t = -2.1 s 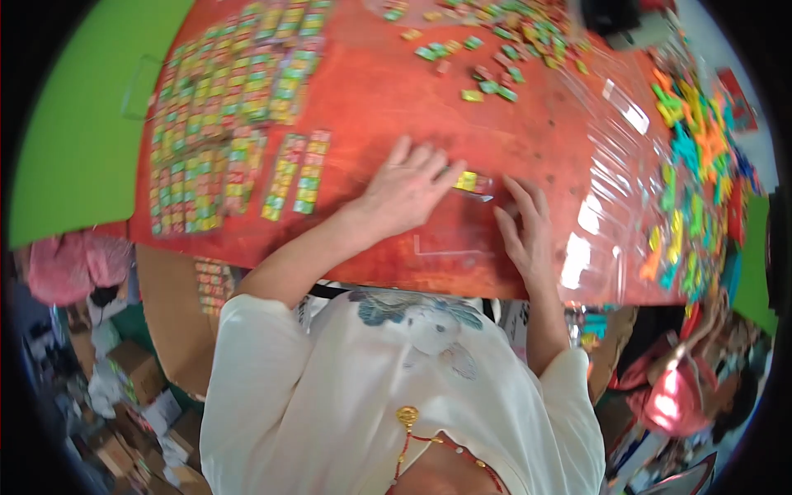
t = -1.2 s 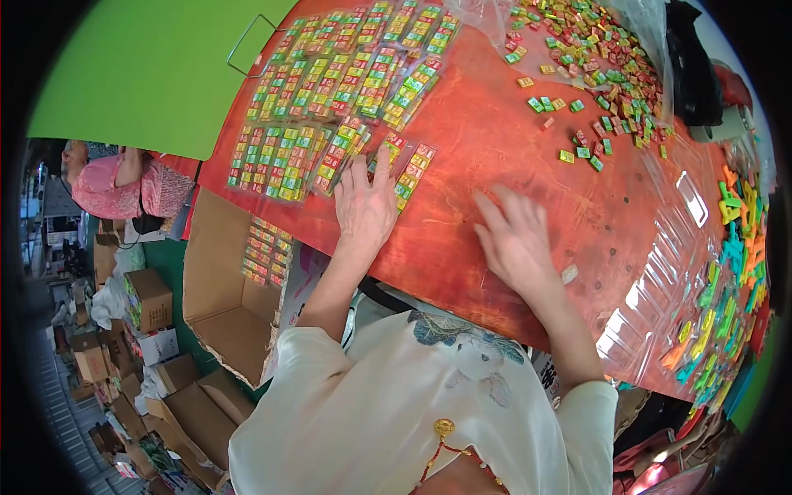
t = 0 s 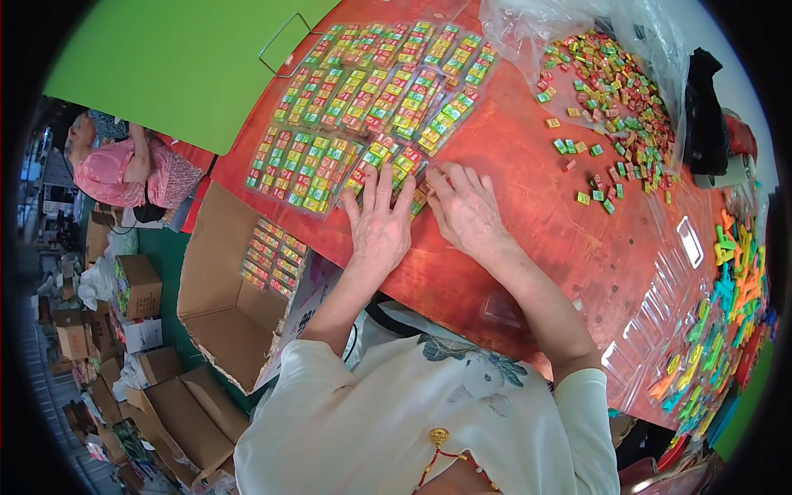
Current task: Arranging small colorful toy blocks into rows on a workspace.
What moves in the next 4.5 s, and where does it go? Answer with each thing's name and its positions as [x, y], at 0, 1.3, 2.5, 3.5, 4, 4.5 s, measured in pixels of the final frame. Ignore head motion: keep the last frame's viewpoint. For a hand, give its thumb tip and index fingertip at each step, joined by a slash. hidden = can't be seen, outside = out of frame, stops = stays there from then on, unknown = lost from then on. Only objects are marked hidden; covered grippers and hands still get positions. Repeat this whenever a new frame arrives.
left hand: [404, 207]/[410, 177] [393, 201]/[394, 163] [529, 183]/[548, 156] [540, 173]/[537, 157] [520, 218]/[526, 193] [543, 214]/[551, 194]
right hand: [435, 203]/[432, 176] [506, 240]/[505, 205] [582, 211]/[589, 196] [558, 179]/[565, 175] [561, 219]/[566, 199] [566, 240]/[571, 224]

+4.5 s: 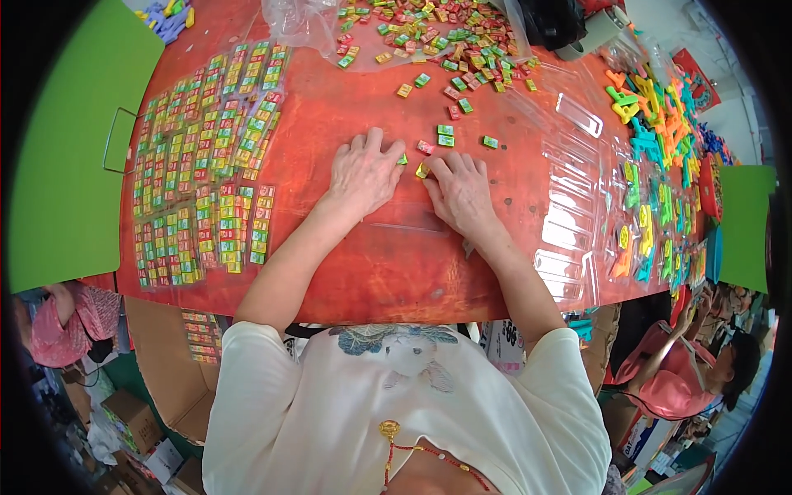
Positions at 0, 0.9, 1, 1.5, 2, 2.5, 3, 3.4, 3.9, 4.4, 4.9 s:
left hand: [397, 170]/[395, 147] [420, 167]/[410, 145] [423, 165]/[414, 145] [415, 162]/[411, 145] [367, 177]/[360, 139] [374, 187]/[367, 151] [380, 180]/[375, 151] [383, 178]/[380, 145] [361, 182]/[360, 154] [343, 179]/[339, 153] [355, 178]/[340, 172]
right hand: [432, 182]/[429, 164] [445, 173]/[443, 152] [455, 166]/[454, 148] [449, 157]/[448, 145] [472, 143]/[474, 131] [461, 143]/[459, 128] [445, 151]/[437, 127] [414, 170]/[416, 153] [380, 109]/[379, 98] [397, 143]/[377, 131] [429, 171]/[426, 149]

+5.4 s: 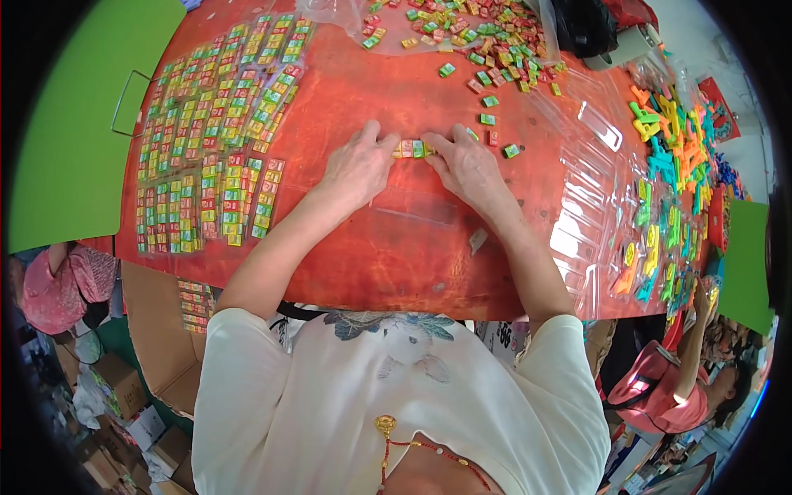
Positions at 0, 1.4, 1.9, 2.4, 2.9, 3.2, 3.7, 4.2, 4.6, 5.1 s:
clear plastic tray: [412, 207] [411, 205] [281, 185] [273, 192] stops
row of colorful toy blocks: [412, 148] [420, 203] [282, 183] [273, 192] stops
heap of colorful toy blocks: [480, 35] [480, 35] [480, 35] [480, 35] [472, 7] [467, 13] [463, 29] [458, 52] [459, 74] [451, 89]
left hand: [387, 160]/[394, 135] [401, 219]/[410, 190] [292, 203]/[279, 171] [413, 100]/[420, 68] [450, 21]/outside [460, 3]/outside [466, 5]/outside [444, 122]/[451, 83] [416, 137]/[420, 98] [371, 189]/[365, 160]
right hand: [433, 159]/[428, 137] [451, 223]/[447, 201] [454, 215]/[453, 194] [482, 114]/[503, 87] [492, 33]/[500, 15] outside outside/[474, 5] [447, 101]/[455, 75] [443, 160]/[456, 124] [421, 191]/[425, 175]

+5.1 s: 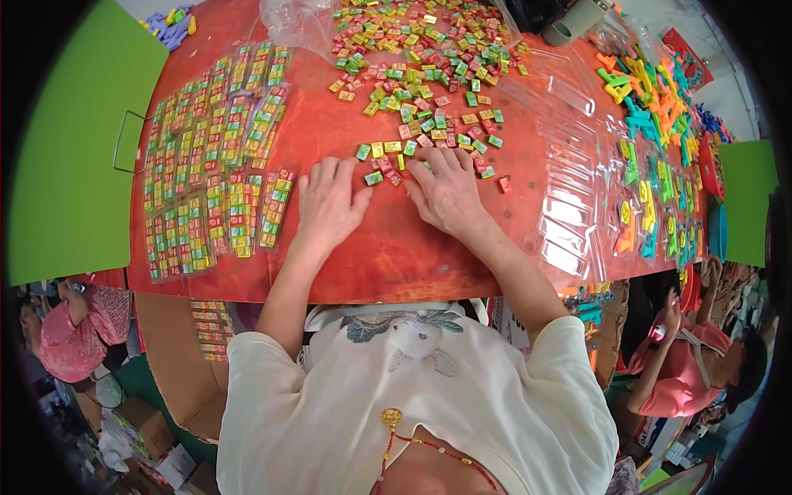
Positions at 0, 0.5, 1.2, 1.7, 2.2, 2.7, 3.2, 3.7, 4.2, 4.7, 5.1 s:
left hand: [365, 189]/[355, 163] [361, 169]/[359, 149] [359, 215]/[361, 185] [369, 180]/[363, 164] [356, 205]/[345, 200] [367, 211]/[365, 185] [346, 210]/[339, 190] [375, 209]/[373, 191] [379, 214]/[371, 178] stops
right hand: [411, 183]/[412, 167] [399, 188]/[406, 177] [427, 213]/[429, 197] [399, 181]/[403, 169] [424, 191]/[432, 187] [393, 204]/[392, 184] [412, 161]/[411, 146] [409, 170]/[413, 159] [416, 179]/[419, 164] [409, 211]/[406, 181] [396, 209]/[389, 179]

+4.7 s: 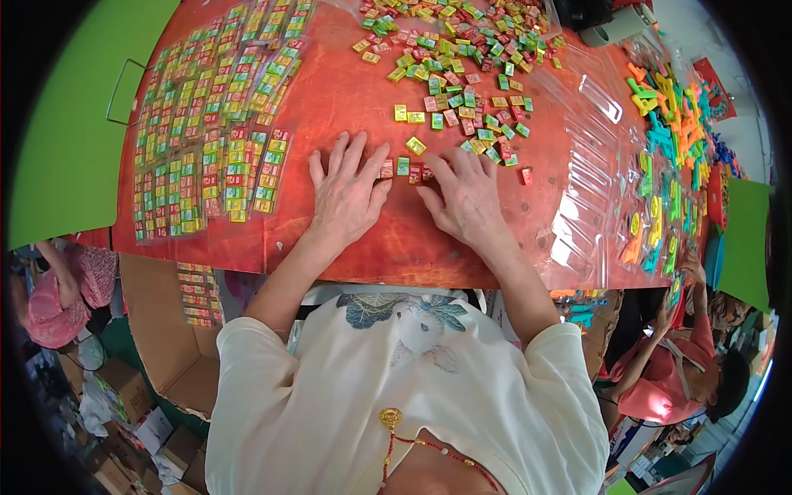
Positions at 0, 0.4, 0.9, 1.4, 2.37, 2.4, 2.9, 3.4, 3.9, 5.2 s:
row of colorful toy blocks: [402, 167] [397, 170] [415, 172] [417, 175] [406, 173] [406, 173] [400, 173] stops
left hand: [383, 181]/[386, 147] [385, 184]/[383, 146] [401, 181]/[404, 151] [402, 185]/[410, 158] [384, 181]/[378, 158] [384, 180]/[379, 157] [393, 183]/[390, 155] [393, 187]/[395, 159] [391, 188]/[393, 160] [344, 197]/[351, 152]
right hand: [425, 189]/[427, 157] [412, 185]/[409, 152] [454, 199]/[461, 170] [432, 186]/[433, 160] [405, 184]/[405, 153] [406, 184]/[406, 153] [418, 190]/[418, 160] [427, 186]/[424, 160] [441, 140]/[435, 117] [540, 253]/[550, 234]

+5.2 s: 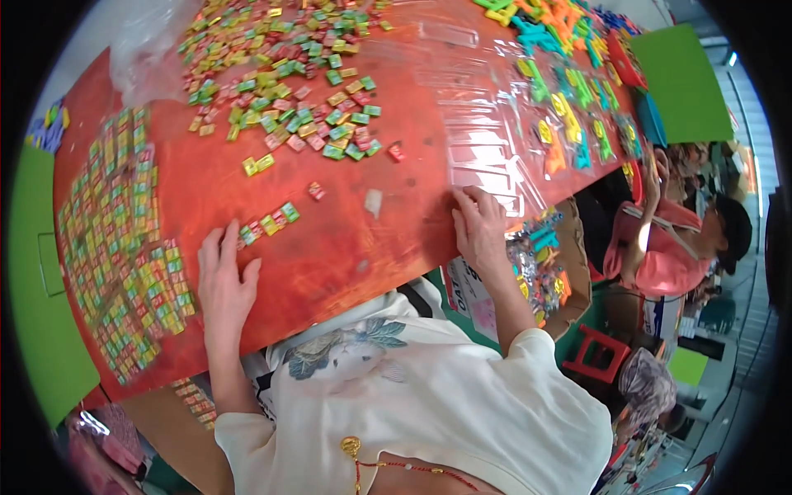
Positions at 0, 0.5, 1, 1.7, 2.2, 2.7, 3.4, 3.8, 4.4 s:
clear plastic tray: [485, 196] [464, 190] [319, 262] [307, 278] [309, 278] [309, 278] [292, 264] [289, 256] [270, 234]
clear plastic tray: hidden [471, 203] [334, 271] [332, 298] [311, 280] stops
row of colorful toy blocks: [266, 225] [266, 225] [255, 231] [256, 230] [267, 225] [264, 232] [279, 271] [280, 266] [262, 243]
left hand: [250, 263]/[232, 222] [261, 259]/[241, 219] [249, 251]/[233, 212] [249, 250]/[235, 225] [265, 238]/[253, 213] [264, 241]/[258, 217] [259, 290]/[248, 266] [263, 289]/[254, 266] [247, 270]/[232, 250]
right hand: [457, 213]/[457, 190] [443, 210]/[442, 181] [310, 302]/[287, 276] [344, 266]/[323, 245] [310, 221]/[295, 196] [292, 223]/[276, 208] [327, 246]/[312, 232] [321, 237]/[315, 228] [296, 207]/[297, 197]

